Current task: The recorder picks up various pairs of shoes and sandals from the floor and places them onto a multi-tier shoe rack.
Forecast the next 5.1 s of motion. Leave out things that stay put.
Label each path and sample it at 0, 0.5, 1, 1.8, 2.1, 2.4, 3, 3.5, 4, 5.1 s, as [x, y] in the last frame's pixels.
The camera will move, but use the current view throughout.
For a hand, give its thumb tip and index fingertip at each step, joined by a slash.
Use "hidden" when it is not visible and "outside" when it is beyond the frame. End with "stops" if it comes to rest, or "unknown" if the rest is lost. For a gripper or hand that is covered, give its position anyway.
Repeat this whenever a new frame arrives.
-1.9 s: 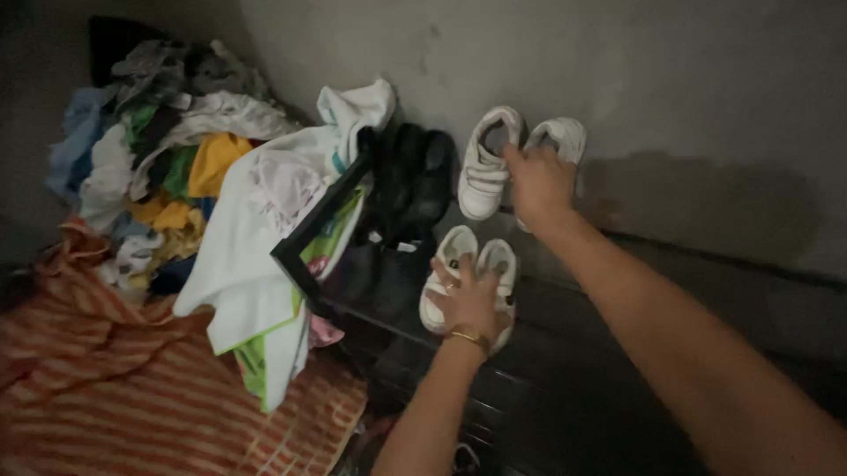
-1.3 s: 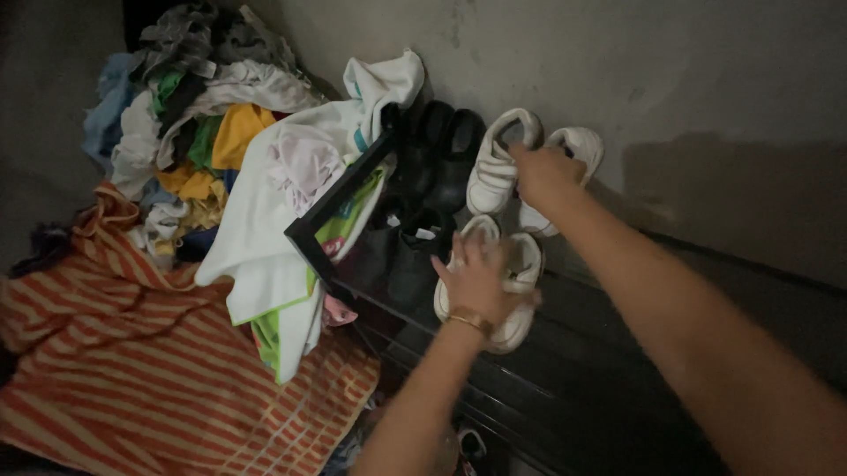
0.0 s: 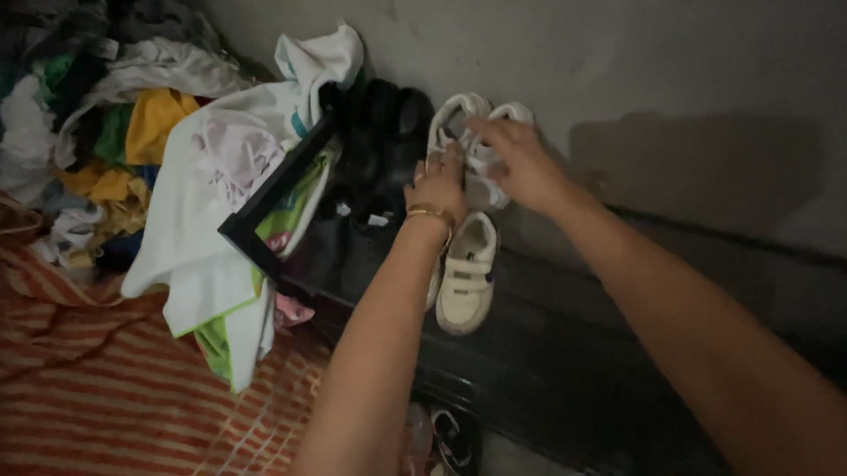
pair of white velcro sneakers: [479, 145] [534, 180] [534, 180] hidden hidden hidden hidden hidden hidden hidden
left hand: [457, 191]/[450, 141] [552, 206]/[543, 144] [770, 466]/[788, 386] outside outside outside outside outside outside outside
right hand: [493, 169]/[470, 117] [568, 240]/[606, 159] outside outside outside outside outside outside outside outside

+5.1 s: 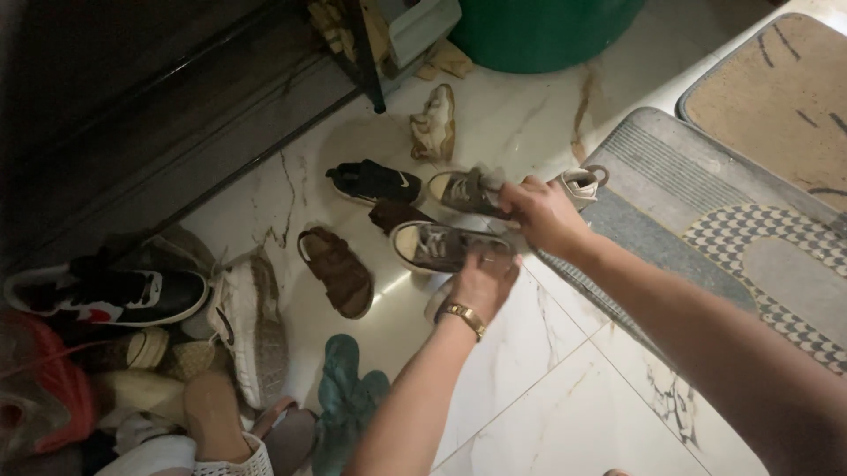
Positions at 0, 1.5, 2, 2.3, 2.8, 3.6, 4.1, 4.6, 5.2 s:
gray canvas sneaker with cream toe: [450, 247] [458, 172] [429, 195] [457, 231] [476, 231] [476, 230] [477, 233] [470, 198] [477, 227]
gray canvas sneaker with cream toe: [476, 193] [471, 227] [473, 247] [469, 158] [459, 177] [458, 176] [461, 178] [463, 175] [437, 188]
left hand: [507, 276]/[517, 259] [418, 172]/[404, 172] [401, 215]/[404, 206] [421, 231]/[409, 218] [435, 234]/[410, 192] [435, 230]/[411, 191] [435, 235]/[413, 192] [417, 215]/[406, 196] [413, 208]/[402, 181]
right hand: [520, 218]/[507, 206] [493, 188]/[493, 171] [500, 212]/[491, 204] [519, 131]/[521, 125] [500, 155]/[505, 148] [498, 157]/[504, 150] [518, 180]/[483, 164] [523, 155]/[503, 130] [519, 187]/[468, 159]

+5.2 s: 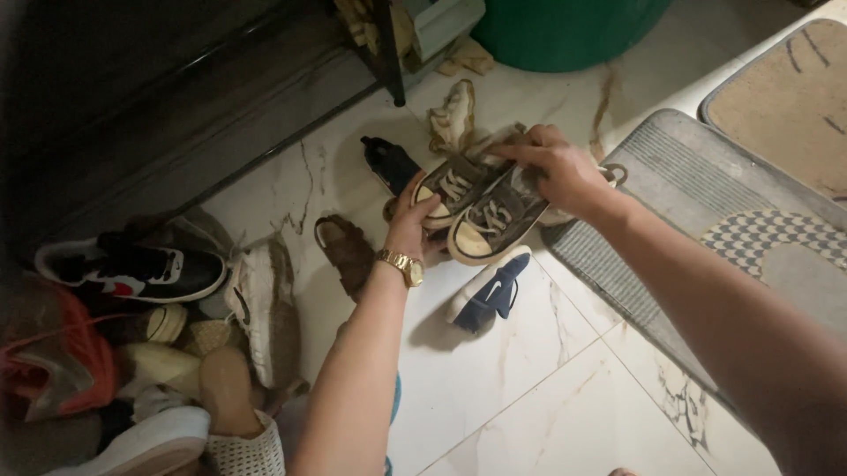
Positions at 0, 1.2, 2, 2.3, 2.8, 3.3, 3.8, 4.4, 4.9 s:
gray canvas sneaker with cream toe: [499, 219] outside hidden hidden hidden hidden hidden hidden hidden
gray canvas sneaker with cream toe: [461, 180] outside hidden hidden hidden hidden hidden hidden hidden
left hand: [435, 198]/[425, 173] outside unknown
right hand: [544, 180]/[495, 150] outside unknown

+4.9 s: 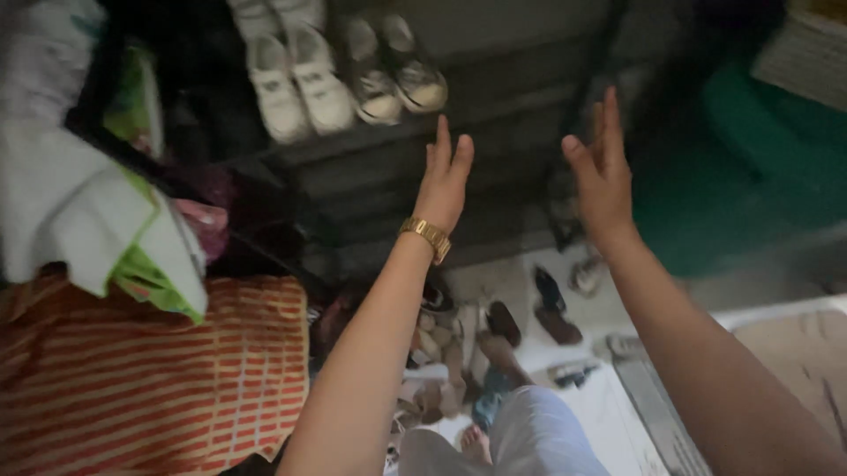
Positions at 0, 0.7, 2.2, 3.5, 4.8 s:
navy Nike slip-on shoe: [573, 374] [573, 374] [587, 380] [622, 356] [608, 334]
navy Nike slip-on shoe: [548, 290] [548, 290] [548, 290] [568, 312] [582, 336]
left hand: [466, 137]/[441, 117] [596, 230]/[588, 231] [584, 323]/[585, 327] [569, 324]/[567, 310] [592, 332]/[600, 321]
right hand: [566, 145]/[614, 95] [790, 304]/[835, 272] [595, 383]/[582, 364] [636, 365]/[635, 356] [623, 341]/[620, 328]

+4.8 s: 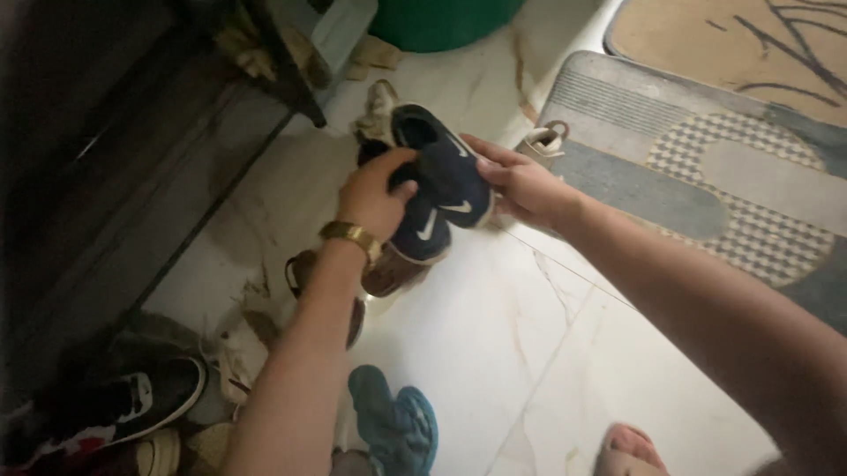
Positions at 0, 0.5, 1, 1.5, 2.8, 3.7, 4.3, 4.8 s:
right hand: [478, 159]/[456, 141] outside unknown

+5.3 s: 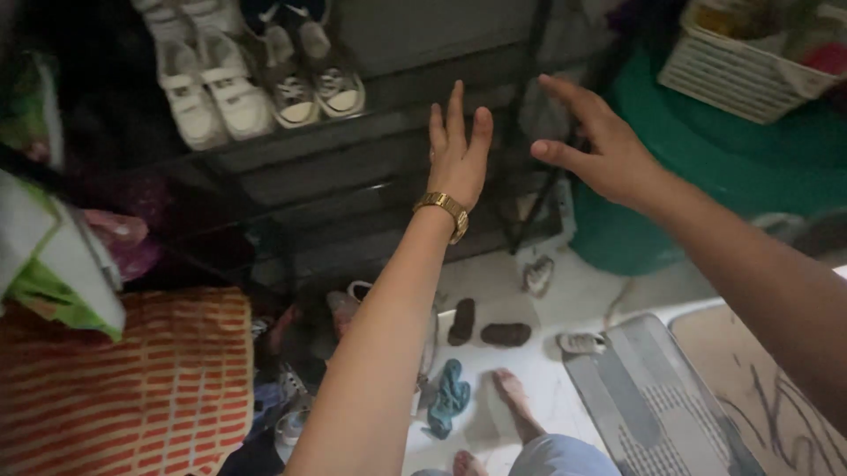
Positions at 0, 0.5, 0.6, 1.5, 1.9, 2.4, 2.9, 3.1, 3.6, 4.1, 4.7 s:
small brown sandal: [462, 321] [462, 321] [462, 321] [462, 321] [462, 321] [475, 344] [473, 343] [482, 344] [519, 360] [510, 350] [518, 345]
small brown sandal: [506, 335] [506, 335] [506, 335] [506, 335] [506, 335] [518, 363] [530, 332] [520, 315] [486, 346] [490, 353] [498, 350]
left hand: [484, 113]/[457, 82] [573, 115]/[536, 88] [595, 119]/[550, 95] [513, 289]/[497, 288] [488, 327]/[479, 333] [478, 363]/[473, 354] [486, 373]/[475, 350] [494, 359]/[488, 354] [521, 370]/[516, 359] [495, 369]/[485, 362] [516, 371]/[510, 360]
right hand: [536, 154]/[548, 81] [645, 185]/[643, 106] [669, 190]/[660, 112] [605, 291]/[589, 251] [543, 325]/[532, 306] [524, 354]/[509, 354] [530, 332]/[533, 326] [523, 313]/[527, 305] [491, 344]/[490, 337] [518, 350]/[510, 341] [521, 353]/[504, 347]

